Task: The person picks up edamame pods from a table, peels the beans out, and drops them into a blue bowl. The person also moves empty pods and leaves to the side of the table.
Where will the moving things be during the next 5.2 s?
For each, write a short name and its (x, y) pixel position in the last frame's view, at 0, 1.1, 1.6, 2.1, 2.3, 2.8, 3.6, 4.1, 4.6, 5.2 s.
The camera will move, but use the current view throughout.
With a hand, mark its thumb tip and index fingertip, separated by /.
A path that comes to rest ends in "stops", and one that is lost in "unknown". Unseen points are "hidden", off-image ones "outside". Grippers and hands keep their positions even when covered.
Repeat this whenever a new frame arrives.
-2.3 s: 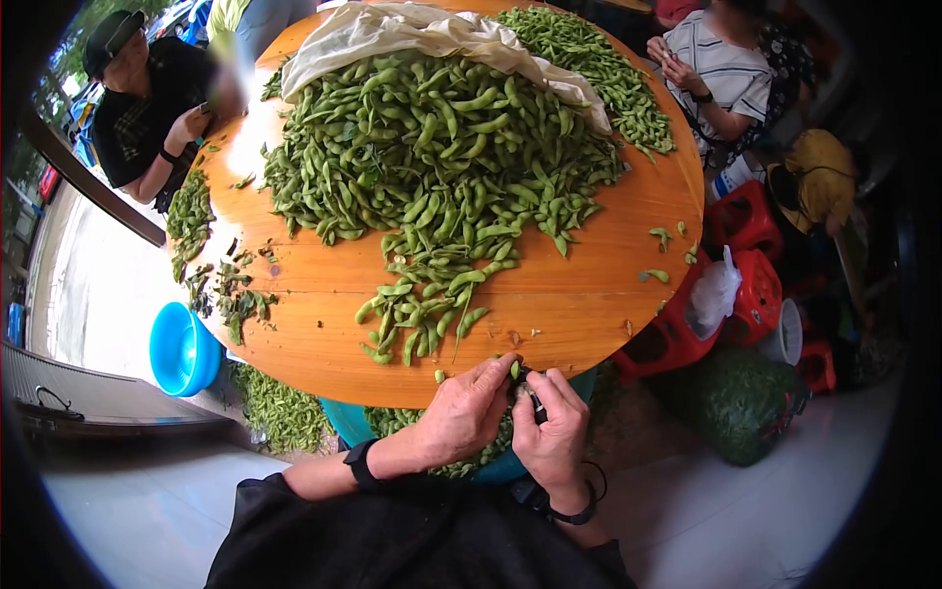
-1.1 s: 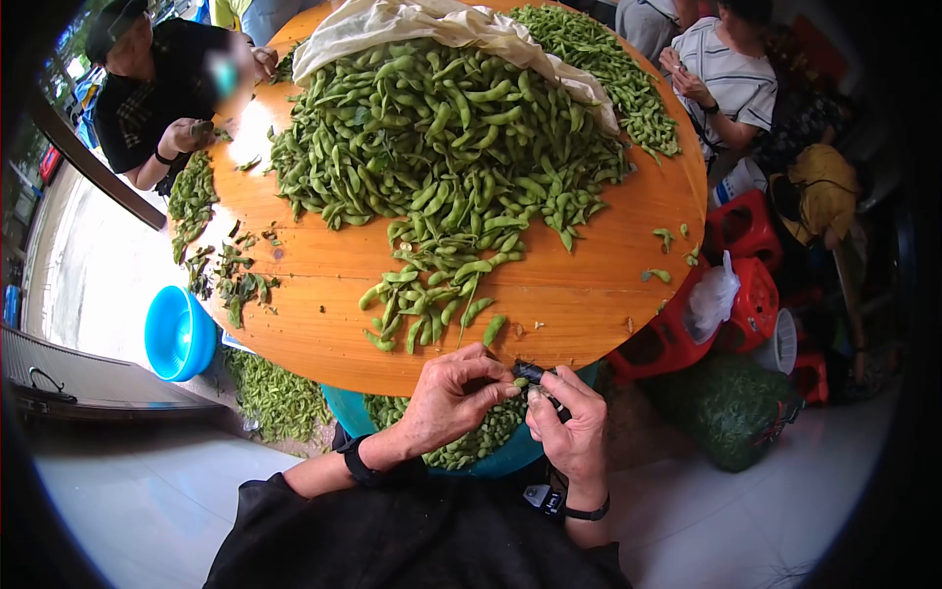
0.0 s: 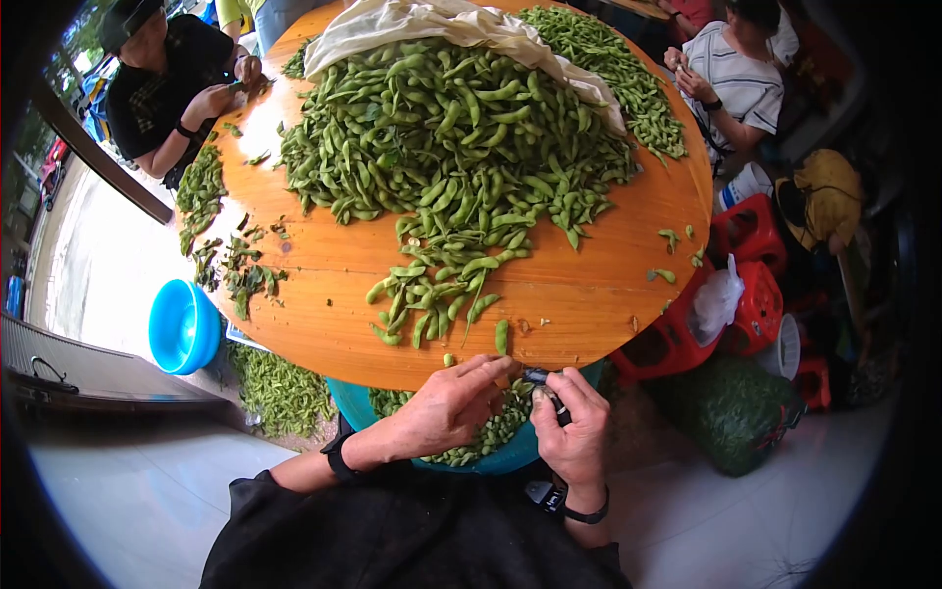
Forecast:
small black pod cutter: (542, 380) (551, 386) (531, 373) (529, 371) (534, 368) (528, 374) (661, 397) (539, 335) (520, 340) (526, 345)
green edamame pod with stem: (502, 336) (526, 357) (528, 377) (519, 374) (520, 365) (511, 363) (621, 412) hidden hidden hidden
green edamame pod: (481, 308) (481, 308) (481, 308) (481, 308) (481, 308) (481, 308) (485, 301) (516, 332) (518, 345) (522, 354)
left hand: (486, 400)/(512, 374) (517, 370)/(516, 368) (513, 387)/(507, 388) (515, 394)/(501, 374) (514, 374)/(512, 365) (505, 366)/(501, 383) (474, 333)/(478, 313) (505, 341)/(502, 338) (499, 352)/(493, 343) (502, 351)/(503, 352)
right hand: (539, 394)/(541, 382) (547, 400)/(545, 389) (539, 383)/(527, 369) (527, 383)/(524, 378) (528, 380)/(527, 372) (523, 384)/(527, 366) (660, 407)/(663, 389) (543, 350)/(535, 336) (523, 358)/(514, 343) (530, 361)/(520, 351)

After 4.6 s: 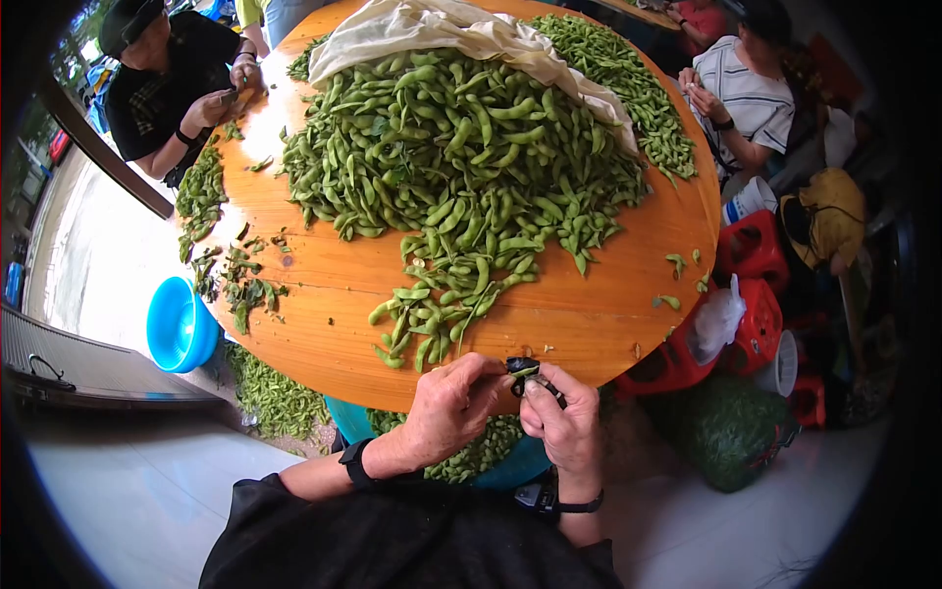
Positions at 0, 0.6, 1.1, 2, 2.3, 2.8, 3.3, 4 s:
small black pod cutter: (524, 370) (529, 375) (519, 377) (576, 368) (520, 359) (514, 380) (496, 404) (515, 388)
green edamame pod: (521, 373) (525, 382) (512, 392) hidden hidden hidden hidden hidden
green edamame pod: hidden hidden hidden (497, 317) (518, 372) (518, 394) (483, 405) (499, 388)
left hand: (502, 381)/(497, 372) (506, 382)/(506, 382) (495, 372)/(489, 400) (496, 328)/(493, 312) (499, 380)/(493, 369) (501, 392)/(487, 379) (468, 378)/(493, 369) (486, 405)/(491, 365)
right hand: (526, 388)/(518, 372) (533, 392)/(523, 381) (519, 398)/(509, 379) (577, 383)/(572, 370) (524, 380)/(511, 363) (532, 395)/(519, 374) (495, 416)/(491, 408) (501, 400)/(503, 396)

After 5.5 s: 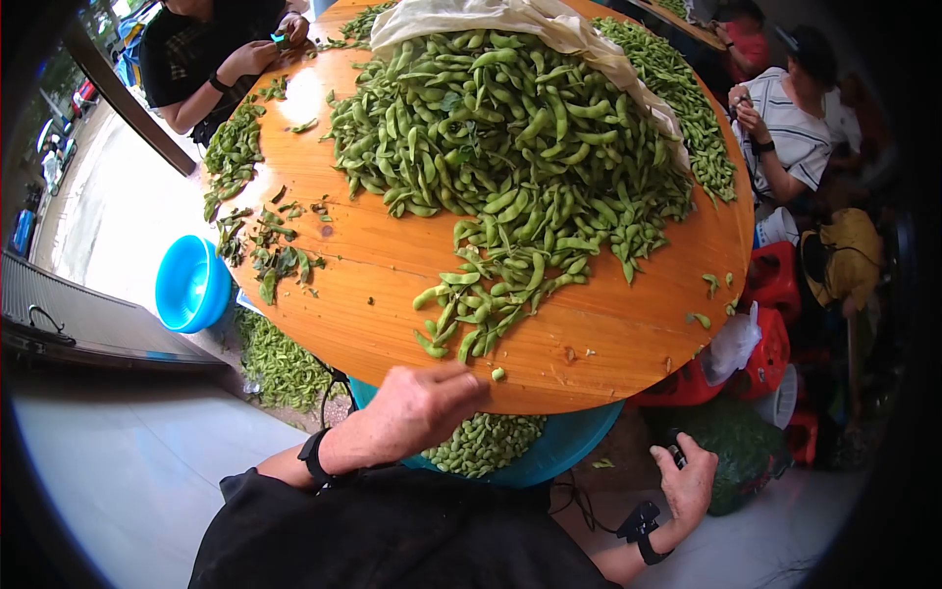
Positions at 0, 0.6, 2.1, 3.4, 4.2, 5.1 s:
small black pod cutter: (676, 455) (536, 376) (550, 387) (657, 447) (589, 409) (562, 376)
green edamame pod: (468, 346) (524, 387) (537, 396) (617, 471) hidden hidden
green edamame pod: hidden hidden hidden hidden (493, 331) (558, 382)
left hand: (481, 409)/(480, 391) (513, 394)/(508, 396) (530, 387)/(527, 415) (485, 482)/(496, 473) (467, 356)/(495, 329) (545, 386)/(539, 395)
right hand: (658, 454)/(673, 439) (536, 399)/(529, 382) (547, 400)/(542, 391) (657, 454)/(654, 446) (591, 423)/(594, 410) (567, 387)/(557, 368)

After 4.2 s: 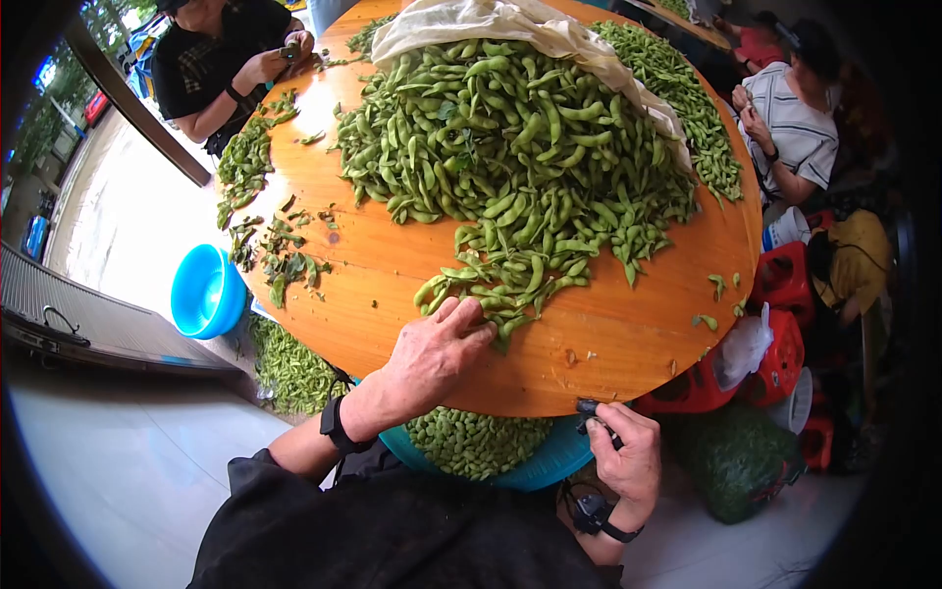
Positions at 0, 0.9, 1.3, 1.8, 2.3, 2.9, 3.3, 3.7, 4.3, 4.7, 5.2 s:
small black pod cutter: (589, 411) (559, 377) (575, 375) (567, 377) (565, 389) (586, 380) (558, 385) stops
green edamame pod: (492, 333) (555, 382) (560, 380) (553, 384) (553, 404) (531, 401) (533, 383) (551, 392) (546, 393) (542, 393) (539, 387)
left hand: (467, 357)/(493, 330) (541, 386)/(536, 395) (542, 380)/(537, 389) (538, 384)/(528, 380) (540, 396)/(542, 410) (534, 393)/(546, 387) (536, 403)/(530, 366) (541, 401)/(539, 393) (533, 398)/(532, 388) (545, 412)/(542, 398) (534, 387)/(538, 399)
right hand: (591, 425)/(594, 412) (565, 388)/(555, 369) (575, 396)/(566, 380) (565, 398)/(559, 383) (571, 407)/(563, 393) (584, 396)/(581, 374) (562, 404)/(551, 385) (558, 405)/(551, 387) (555, 402)/(553, 393) (560, 400)/(553, 386) (551, 403)/(555, 387)

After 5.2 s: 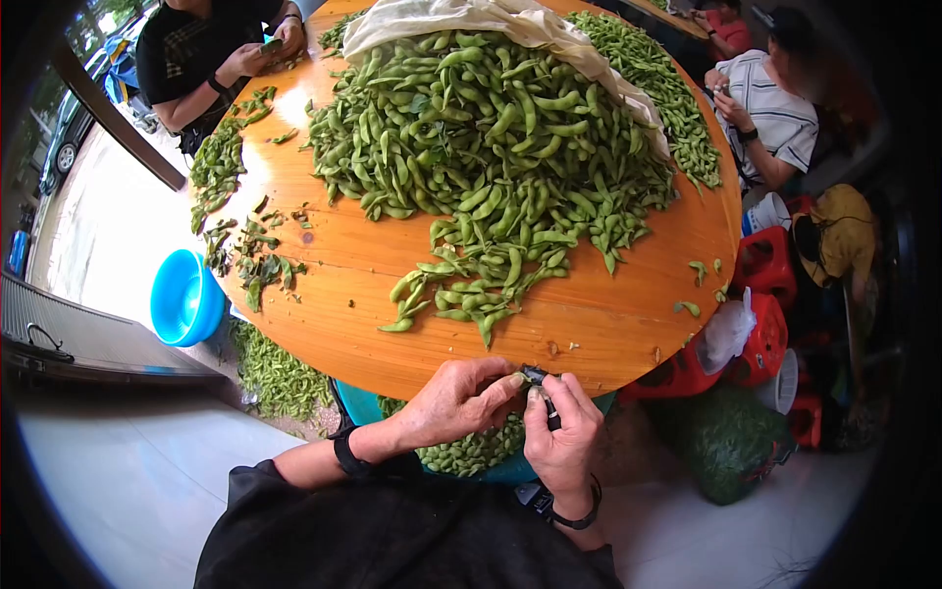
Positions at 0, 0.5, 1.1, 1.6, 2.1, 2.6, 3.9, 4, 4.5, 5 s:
small black pod cutter: (537, 378) (537, 375) (654, 419) (563, 365) (530, 359) (537, 369) (528, 368) (525, 370) (610, 409) (618, 385)
green edamame pod: hidden hidden (482, 318) (518, 345) (526, 365) (524, 377) (506, 375) (503, 375) (583, 422) hidden
left hand: (517, 381)/(521, 393) (501, 383)/(522, 383) (477, 354)/(493, 327) (503, 356)/(508, 341) (510, 368)/(509, 379) (532, 393)/(519, 384) (503, 377)/(520, 380) (501, 378)/(519, 375) (525, 451)/(535, 445) (531, 349)/(544, 333)
right hand: (535, 397)/(538, 380) (532, 393)/(534, 383) (654, 435)/(653, 422) (564, 382)/(559, 368) (536, 379)/(524, 360) (539, 385)/(534, 377) (524, 390)/(530, 377) (524, 388)/(529, 376) (604, 425)/(606, 414) (620, 398)/(618, 383)

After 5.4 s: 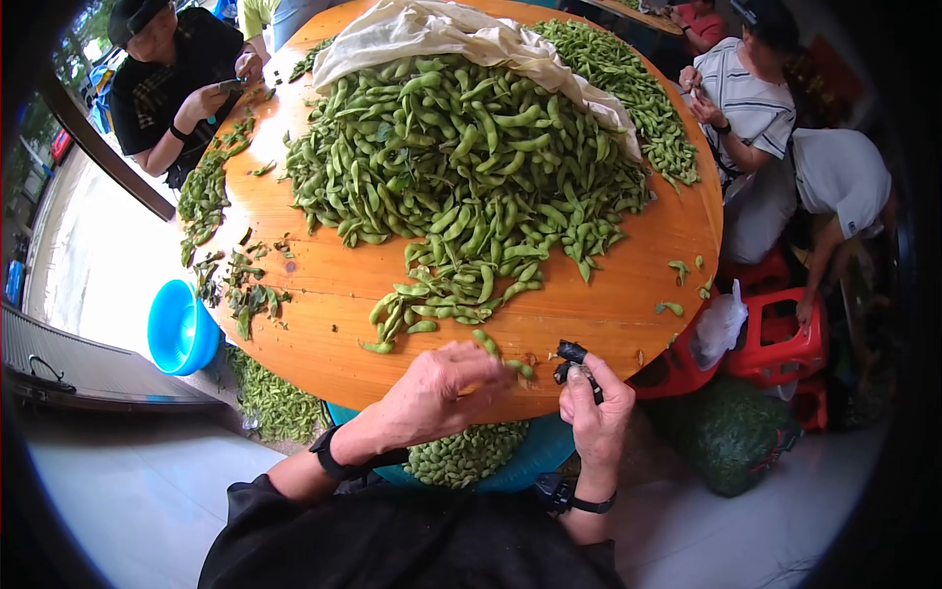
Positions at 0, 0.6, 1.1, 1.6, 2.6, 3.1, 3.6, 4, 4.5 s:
small black pod cutter: (571, 356) (571, 376) (530, 375) (523, 379) (519, 392) (509, 378) (516, 381) (547, 374) (533, 394)
green edamame pod: (518, 367) (536, 365) (531, 378) (520, 382) (507, 391) (494, 377) (496, 374) (535, 379) (521, 369)
green edamame pod: (486, 342) hidden hidden hidden hidden hidden hidden (504, 414) (518, 394)
left hand: (499, 394)/(508, 381) (509, 374)/(526, 359) (517, 388)/(505, 383) (518, 396)/(505, 378) (507, 398)/(502, 382) (486, 387)/(515, 368) (496, 378)/(508, 377) (501, 403)/(518, 407) (505, 402)/(510, 407)
right hand: (571, 373)/(567, 355) (567, 393)/(564, 378) (532, 393)/(521, 388) (521, 395)/(523, 383) (514, 408)/(515, 392) (505, 393)/(509, 375) (510, 394)/(516, 378) (545, 387)/(539, 375) (532, 408)/(522, 402)

